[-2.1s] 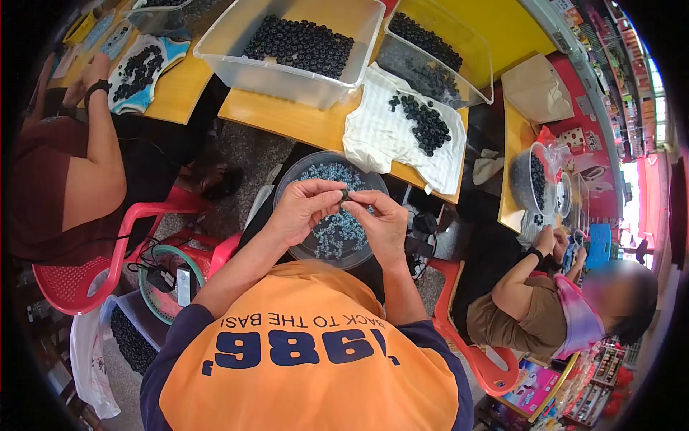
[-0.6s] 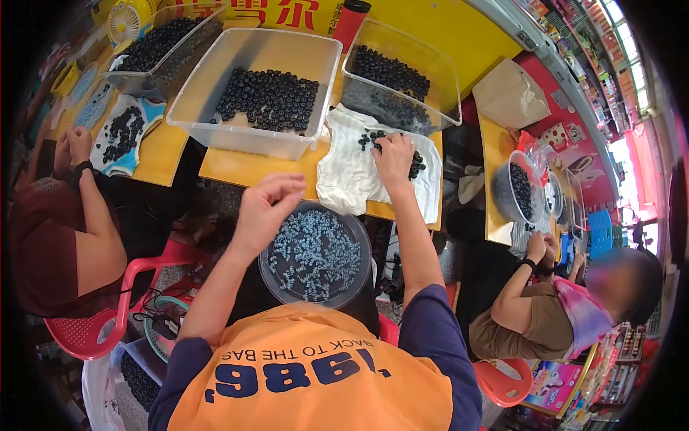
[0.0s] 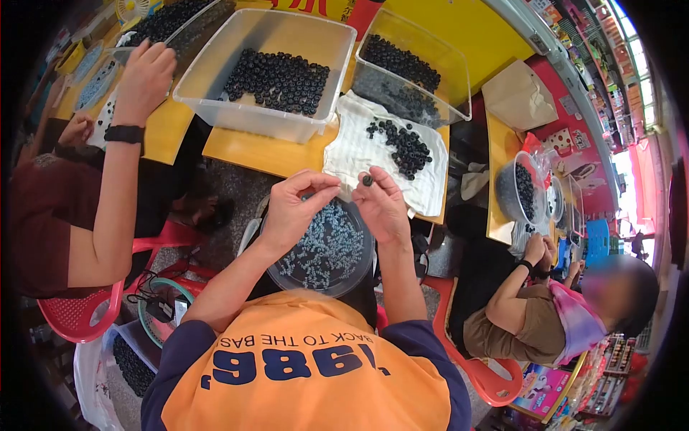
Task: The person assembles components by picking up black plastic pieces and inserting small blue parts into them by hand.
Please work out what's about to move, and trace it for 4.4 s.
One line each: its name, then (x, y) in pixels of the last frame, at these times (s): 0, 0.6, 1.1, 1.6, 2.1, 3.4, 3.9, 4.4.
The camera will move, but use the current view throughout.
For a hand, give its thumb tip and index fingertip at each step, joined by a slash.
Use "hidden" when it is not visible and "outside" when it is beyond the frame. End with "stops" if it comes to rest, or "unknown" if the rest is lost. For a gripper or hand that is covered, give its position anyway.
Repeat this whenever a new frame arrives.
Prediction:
black round plastic piece: (367, 180) (339, 201) (335, 207) (328, 206) hidden (253, 225) stops
left hand: (333, 192)/(336, 183) (330, 199)/(334, 190) (331, 208)/(334, 204) (323, 209)/(325, 201) (317, 204)/(320, 194) (245, 228)/(251, 216) stops
right hand: (371, 187)/(370, 169) (344, 212)/(347, 195) (337, 215)/(335, 205) (333, 211)/(331, 206) (344, 208)/(343, 200) (322, 243)/(308, 238) (317, 232)/(315, 228) (300, 228)/(299, 222)

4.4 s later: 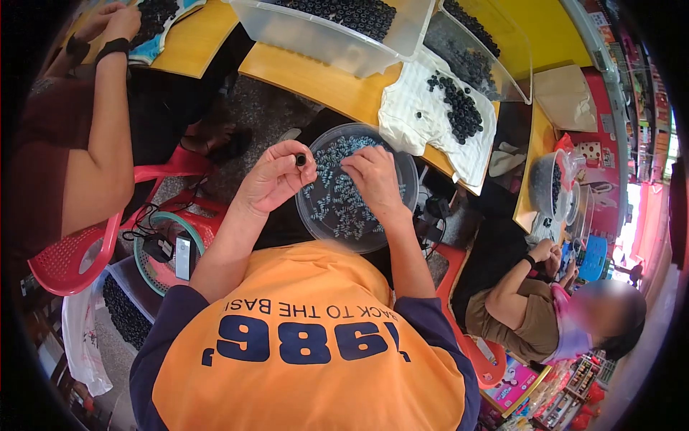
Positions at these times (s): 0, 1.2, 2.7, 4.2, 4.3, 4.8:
black round plastic piece: (300, 159) (337, 182) (340, 186) (342, 181) (343, 182) (349, 184)
small black plastic cap: hidden hidden (382, 176) (353, 184) (352, 185) hidden
left hand: (290, 161)/(302, 150) (329, 183)/(338, 173) (330, 183)/(338, 175) (332, 181)/(338, 173) (332, 180)/(340, 174) (338, 186)/(348, 176)
right hand: (347, 170)/(348, 164) (344, 188)/(346, 171) (388, 179)/(382, 166) (356, 192)/(357, 180) (356, 193)/(357, 180) (353, 197)/(355, 185)

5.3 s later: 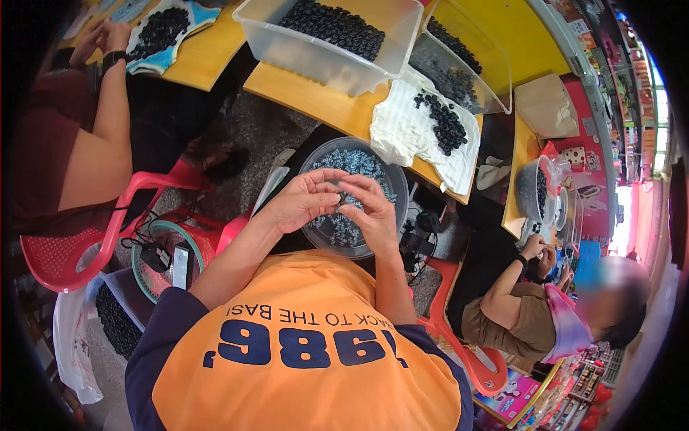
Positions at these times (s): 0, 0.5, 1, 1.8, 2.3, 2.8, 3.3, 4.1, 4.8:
black round plastic piece: (341, 197) (357, 198) hidden hidden hidden hidden hidden hidden hidden
black round plastic piece: hidden hidden hidden (413, 152) (398, 155) (393, 155) (360, 151) (300, 146) (335, 168)
left hand: (334, 195)/(344, 175) (350, 200)/(356, 180) (404, 55)/(412, 31) (406, 149)/(406, 144) (389, 155)/(389, 150) (387, 154)/(386, 150) (350, 129)/(350, 126) (290, 148)/(292, 140) (327, 166)/(332, 159)
right hand: (341, 208)/(343, 185) (360, 213)/(362, 191) (448, 140)/(454, 134) (412, 161)/(416, 148) (403, 163)/(407, 156) (399, 161)/(401, 154) (415, 151)/(415, 147) (366, 170)/(369, 166) (368, 179)/(369, 172)

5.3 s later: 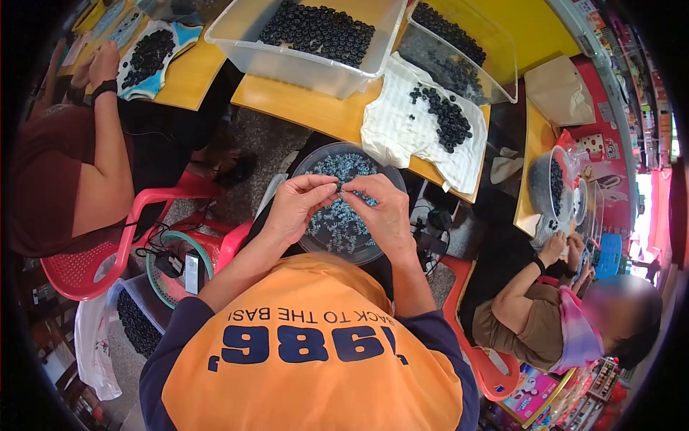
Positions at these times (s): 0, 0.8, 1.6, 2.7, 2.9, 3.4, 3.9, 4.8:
black round plastic piece: (338, 186) (329, 181) (359, 162) (355, 172) (355, 171) (355, 174) (356, 182) hidden
small black plastic cap: hidden hidden (374, 163) (360, 174) (361, 175) hidden hidden hidden
left hand: (329, 187)/(333, 179) (318, 179)/(329, 176) (347, 161)/(354, 158) (344, 167)/(348, 162) (341, 167)/(349, 163) (344, 169)/(349, 165) (350, 178)/(354, 164) (371, 37)/(365, 13)
right hand: (347, 195)/(351, 188) (418, 117)/(418, 110) (378, 172)/(381, 159) (363, 183)/(368, 174) (364, 186)/(368, 177) (362, 184)/(367, 175) (360, 190)/(363, 171) (536, 418)/(543, 430)

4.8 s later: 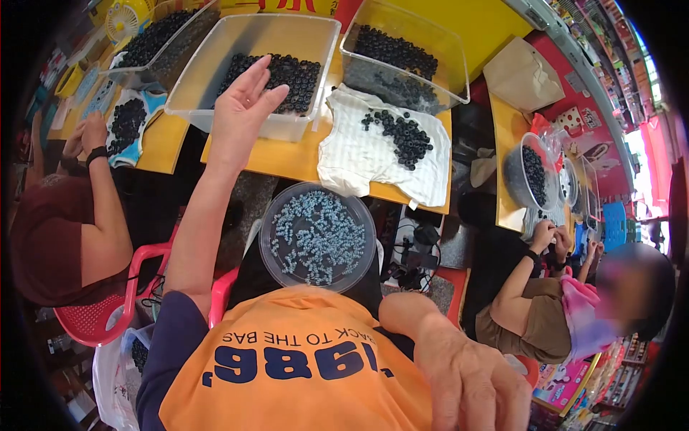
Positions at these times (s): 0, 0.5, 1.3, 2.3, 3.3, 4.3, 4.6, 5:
black round plastic piece: hidden hidden (348, 188) (243, 206) (289, 230) hidden hidden hidden
left hand: (282, 90)/(277, 67) (288, 201)/(291, 194) (321, 193)/(325, 174) (236, 209)/(240, 199) (284, 236)/(285, 226) (290, 239)/(293, 226) (290, 242)/(292, 229) (291, 237)/(295, 231)
right hand: outside (419, 142)/(424, 138) (351, 191)/(354, 162) (293, 225)/(292, 221) (297, 232)/(299, 227) (304, 232)/(304, 229) (307, 230)/(306, 229) (303, 238)/(305, 233)

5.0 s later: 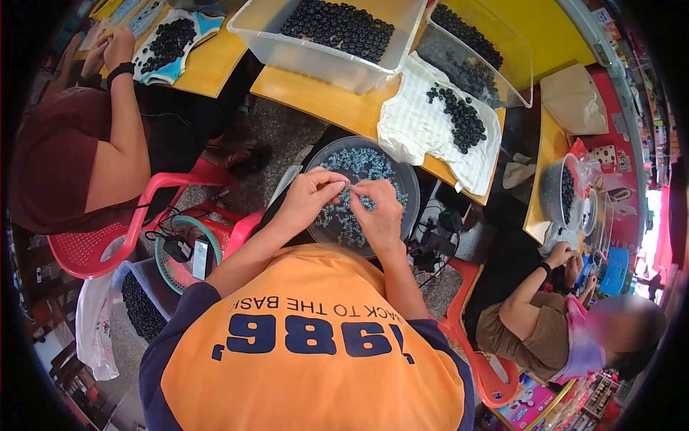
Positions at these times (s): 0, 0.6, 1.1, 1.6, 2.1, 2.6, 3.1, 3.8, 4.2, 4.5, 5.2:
black round plastic piece: hidden hidden (342, 175) (344, 183) (345, 196) (348, 183) (353, 154) (359, 160) (359, 163) stops
small black plastic cap: hidden hidden hidden hidden hidden hidden (402, 128) (361, 162) (361, 165) (362, 165) hidden
left hand: (343, 189)/(347, 184) (328, 178)/(332, 168) (331, 175)/(340, 165) (337, 184)/(345, 173) (338, 193)/(348, 188) (340, 178)/(349, 174) (343, 154)/(352, 144) (349, 155)/(357, 147) (350, 157)/(357, 151) (348, 160)/(357, 154) (348, 163)/(352, 156)
right hand: (356, 192)/(359, 187) (369, 190)/(371, 184) (365, 186)/(366, 178) (355, 189)/(355, 178) (349, 202)/(348, 185) (435, 103)/(438, 101) (402, 134)/(405, 131) (369, 170)/(371, 160) (367, 174)/(370, 165) (367, 175)/(371, 168) (364, 175)/(364, 170)

